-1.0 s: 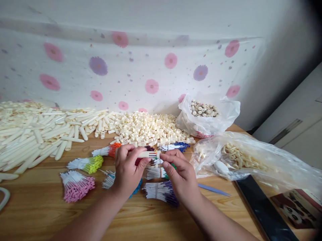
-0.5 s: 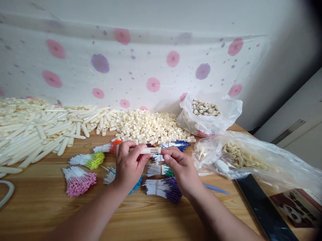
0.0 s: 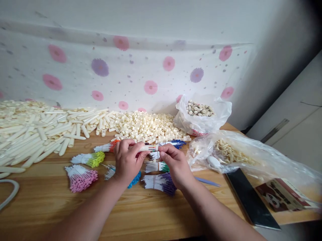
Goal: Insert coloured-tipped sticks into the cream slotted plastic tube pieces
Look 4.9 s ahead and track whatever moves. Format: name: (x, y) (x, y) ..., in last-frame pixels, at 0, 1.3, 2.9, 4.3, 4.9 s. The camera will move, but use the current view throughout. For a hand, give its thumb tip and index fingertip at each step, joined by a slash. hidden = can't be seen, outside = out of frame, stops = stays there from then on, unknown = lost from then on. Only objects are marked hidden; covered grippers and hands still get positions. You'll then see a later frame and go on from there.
cream slotted tube with coloured sticks: (149, 148) (147, 199) (149, 223) (113, 238) outside
left hand: (147, 149)/(143, 144) (144, 211)/(145, 202) (142, 229)/(145, 225) outside outside
right hand: (159, 153)/(157, 152) (252, 203)/(251, 193) (196, 155)/(197, 151) outside outside

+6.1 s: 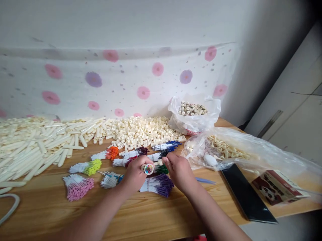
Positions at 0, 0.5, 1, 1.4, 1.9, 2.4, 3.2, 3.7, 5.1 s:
cream slotted tube with coloured sticks: (148, 169) (137, 163) (140, 162) (138, 162) (140, 163) (139, 161) (147, 159) (141, 161) (143, 168)
small cream plastic end plug: (158, 163) (152, 159) (152, 160) (153, 161) (153, 161) (151, 160) (156, 163) (149, 158) (148, 168)
right hand: (164, 157)/(166, 166) (156, 154)/(159, 161) (156, 155)/(160, 162) (158, 157)/(160, 163) (157, 154)/(161, 162) (155, 156)/(160, 165) (160, 157)/(163, 166) (152, 155)/(156, 160) (150, 174)/(149, 171)

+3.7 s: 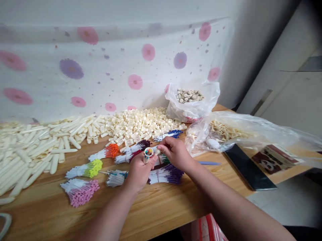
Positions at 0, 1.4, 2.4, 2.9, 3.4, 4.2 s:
cream slotted tube with coloured sticks: (148, 154) (153, 161) (162, 156) (160, 155) (201, 92) hidden
small cream plastic end plug: (156, 150) (161, 160) (167, 145) (163, 144) (213, 87) hidden
left hand: (158, 156)/(154, 164) (155, 158)/(158, 160) (167, 161)/(165, 164) (165, 161)/(165, 166) (156, 151)/(154, 146) (164, 157)/(161, 152)
right hand: (159, 146)/(163, 151) (165, 166)/(164, 163) (166, 153)/(167, 143) (171, 144)/(164, 139) (212, 87)/(209, 89) (240, 168)/(243, 155)

